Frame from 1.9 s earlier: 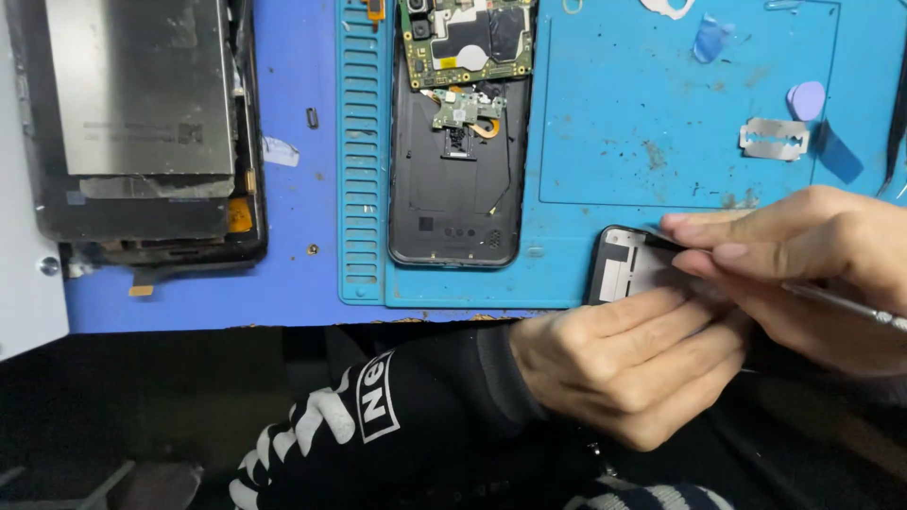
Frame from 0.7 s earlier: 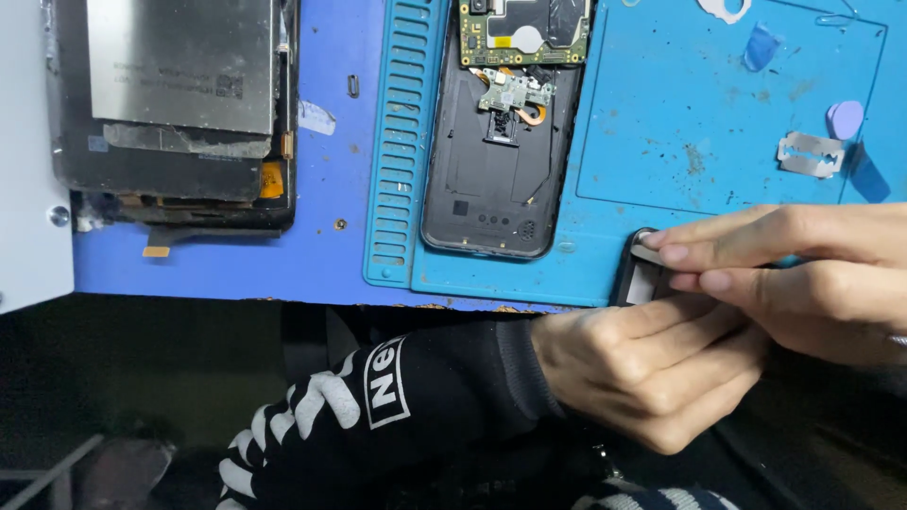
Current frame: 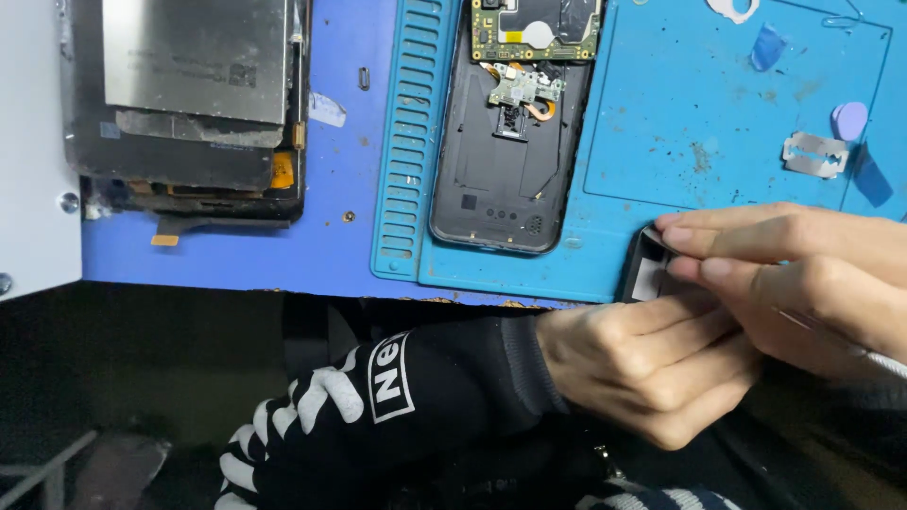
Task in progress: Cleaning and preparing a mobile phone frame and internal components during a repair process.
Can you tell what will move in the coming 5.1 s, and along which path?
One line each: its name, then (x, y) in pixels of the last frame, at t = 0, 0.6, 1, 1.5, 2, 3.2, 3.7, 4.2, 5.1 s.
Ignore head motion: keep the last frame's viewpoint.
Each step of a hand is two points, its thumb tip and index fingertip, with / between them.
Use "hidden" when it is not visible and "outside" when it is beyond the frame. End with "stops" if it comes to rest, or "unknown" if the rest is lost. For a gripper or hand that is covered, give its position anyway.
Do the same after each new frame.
black phone frame with silver and copper plate: (700, 289) (695, 286) (699, 288) (698, 288) (693, 287) (700, 291) (802, 320) (889, 434) (799, 400)
metal spatula scraper tool: (787, 307) (780, 308) (786, 308) (793, 300) (788, 335) (793, 314) outside outside (901, 371)
left hand: (713, 365)/(717, 343) (707, 365)/(721, 333) (717, 370)/(729, 343) (708, 374)/(709, 352) (702, 373)/(704, 356) (706, 377)/(710, 357) (831, 383)/(848, 354) (815, 435)/(828, 451) (775, 404)/(795, 382)
right hand: (706, 278)/(721, 265) (700, 264)/(718, 270) (707, 275)/(717, 253) (686, 242)/(740, 252) (690, 257)/(709, 259) (672, 256)/(717, 261) unknown

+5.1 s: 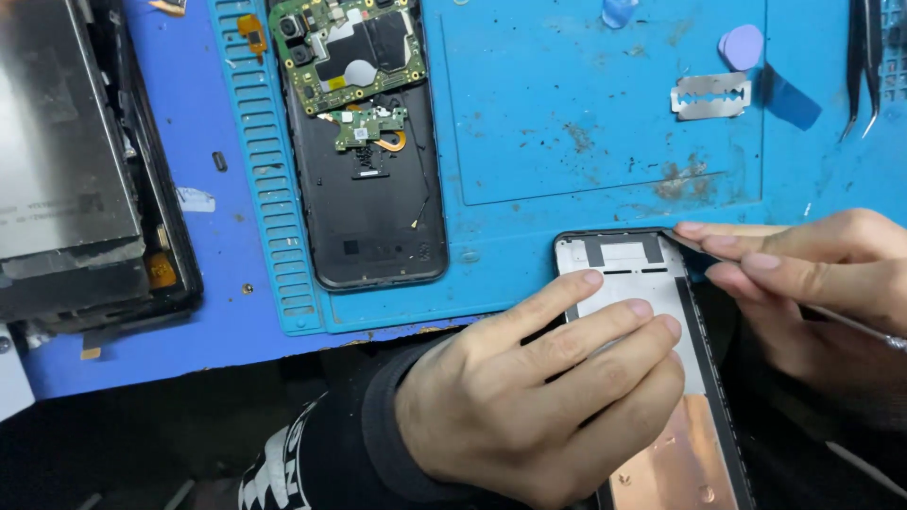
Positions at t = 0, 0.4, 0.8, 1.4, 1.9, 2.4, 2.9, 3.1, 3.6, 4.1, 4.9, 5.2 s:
black phone frame with silver and copper plate: (652, 380) (637, 381) (638, 383) (630, 380) (629, 381) (625, 382) (624, 386) stops
metal spatula scraper tool: (815, 305) (807, 299) (820, 261) (782, 247) (743, 262) (710, 272) (718, 256) (735, 263) (706, 264) (700, 264) (743, 248) (773, 249)
left hand: (632, 387)/(645, 362) (629, 381)/(641, 360) (615, 379)/(638, 366) (615, 393)/(628, 366) (617, 399)/(630, 364) (618, 398)/(624, 365) (612, 413)/(625, 367) (612, 408)/(620, 366) (617, 423)/(629, 371) (605, 409)/(615, 366) (610, 409)/(622, 361) (617, 420)/(630, 365)
right hand: (724, 260)/(752, 260) (716, 254)/(760, 253) (748, 240)/(767, 231) (700, 233)/(705, 238) (669, 249)/(686, 242) (631, 254)/(652, 249) (645, 246)/(666, 229) (653, 245)/(673, 237) (628, 250)/(643, 231) (626, 251)/(649, 228) (665, 215)/(673, 229) (683, 223)/(675, 227)

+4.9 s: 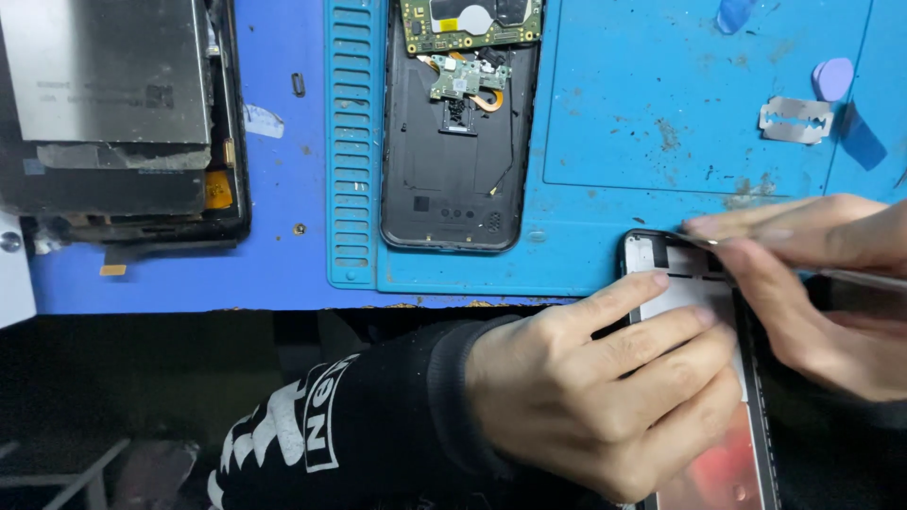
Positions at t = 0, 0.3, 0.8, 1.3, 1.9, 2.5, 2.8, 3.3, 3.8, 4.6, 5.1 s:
black phone frame with silver and copper plate: (694, 387) (692, 390) (706, 388) (712, 391) (702, 394) (689, 386) (691, 391) (687, 395) (688, 390) (688, 390) (698, 392)
metal spatula scraper tool: (822, 271) (842, 277) (847, 295) (833, 319) (795, 305) (767, 313) (773, 309) (787, 289) (780, 300) (859, 278) (888, 287)
left hand: (677, 411)/(700, 364) (685, 423)/(711, 369) (693, 404)/(710, 362) (696, 408)/(732, 364) (681, 422)/(705, 367) (663, 419)/(684, 362) (675, 441)/(706, 373) (677, 434)/(692, 374) (664, 419)/(684, 367) (670, 420)/(705, 371) (687, 410)/(703, 368)
right hand: (742, 228)/(745, 243) (748, 240)/(741, 242) (728, 253)/(788, 247) (718, 277)/(769, 272) (689, 285)/(726, 264) (686, 291)/(701, 266) (669, 254)/(710, 254) (679, 251)/(726, 247) (690, 265)/(713, 255) (793, 249)/(774, 264) (839, 268)/(805, 272)

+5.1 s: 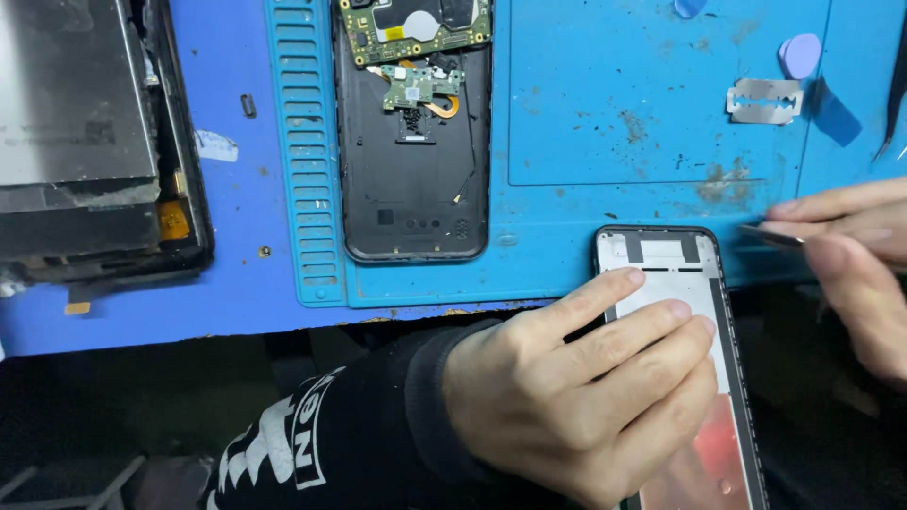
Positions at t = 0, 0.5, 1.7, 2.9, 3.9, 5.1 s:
black phone frame with silver and copper plate: (677, 380) (708, 380) (684, 393) (681, 401) (678, 397) (701, 335)
metal spatula scraper tool: (872, 259) (816, 261) (831, 311) (774, 305) (802, 278) (846, 460)
left hand: (667, 398)/(681, 356) (708, 401)/(726, 362) (672, 415)/(687, 382) (668, 428)/(686, 383) (691, 449)/(697, 380) (733, 408)/(789, 364)
right hand: (823, 243)/(790, 248) (871, 284)/(866, 295) (784, 280)/(794, 288) (716, 301)/(706, 278) (696, 255)/(736, 243) (779, 386)/(801, 362)

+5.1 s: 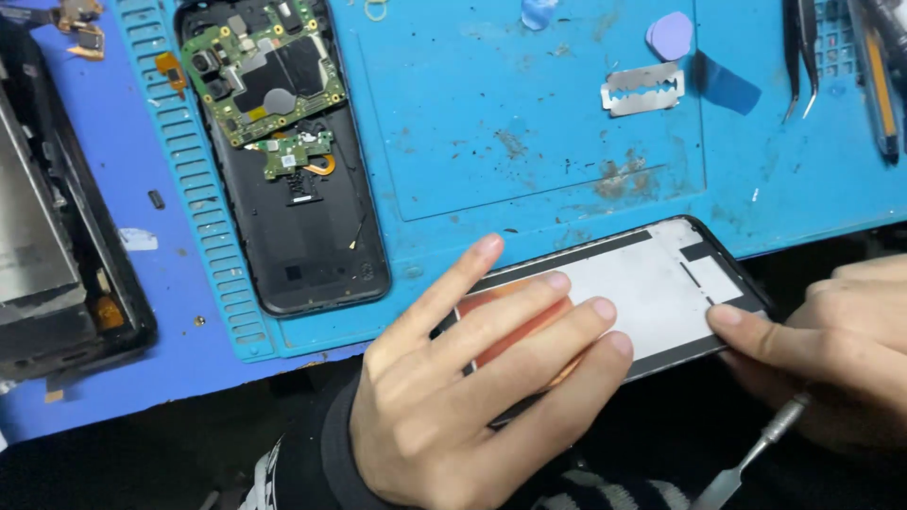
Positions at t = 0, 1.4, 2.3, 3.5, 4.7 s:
black phone frame with silver and copper plate: (602, 315) (574, 307) (578, 313) (574, 318) (574, 320)
metal spatula scraper tool: (787, 418) (813, 301) (810, 275) (810, 276) (785, 277)
left hand: (585, 390)/(619, 343) (569, 364)/(595, 330) (559, 364)/(601, 326) (558, 370)/(596, 333) (566, 380)/(598, 337)
right hand: (721, 348)/(730, 322) (779, 285)/(734, 270) (750, 246)/(742, 244) (737, 266)/(747, 251) (739, 254)/(749, 253)

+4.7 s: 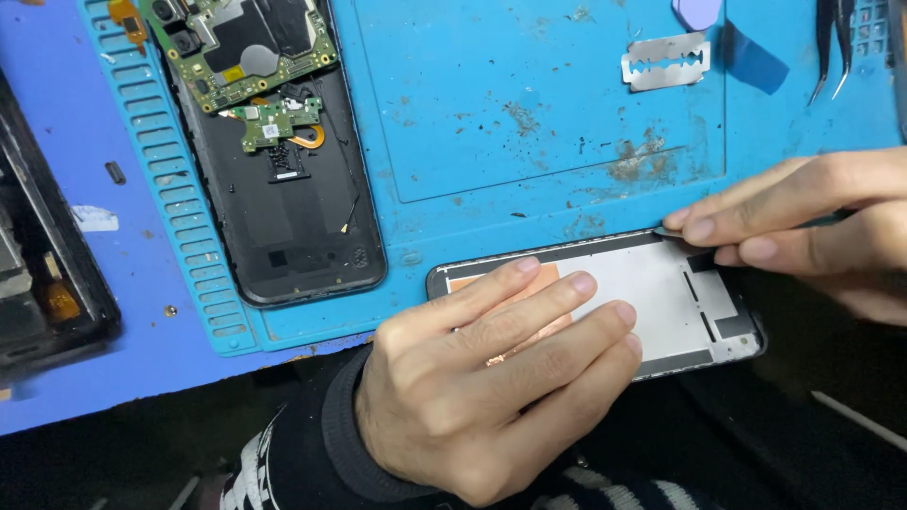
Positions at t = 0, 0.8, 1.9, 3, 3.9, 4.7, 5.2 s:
black phone frame with silver and copper plate: (597, 315) (593, 317) (582, 324) (567, 328) (564, 322) (598, 314) (873, 15)
metal spatula scraper tool: (808, 266) (829, 264) (811, 272) (710, 285) (629, 310) (714, 151) (714, 151)
left hand: (586, 379)/(624, 334) (574, 375)/(622, 337) (571, 384)/(607, 349) (577, 395)/(585, 358) (566, 392)/(558, 383) (579, 387)/(621, 347) unknown
right hand: (757, 240)/(773, 241) (774, 235)/(768, 244) (749, 247)/(743, 252) (631, 271)/(625, 271) (550, 339)/(505, 297) (807, 220)/(842, 131) outside

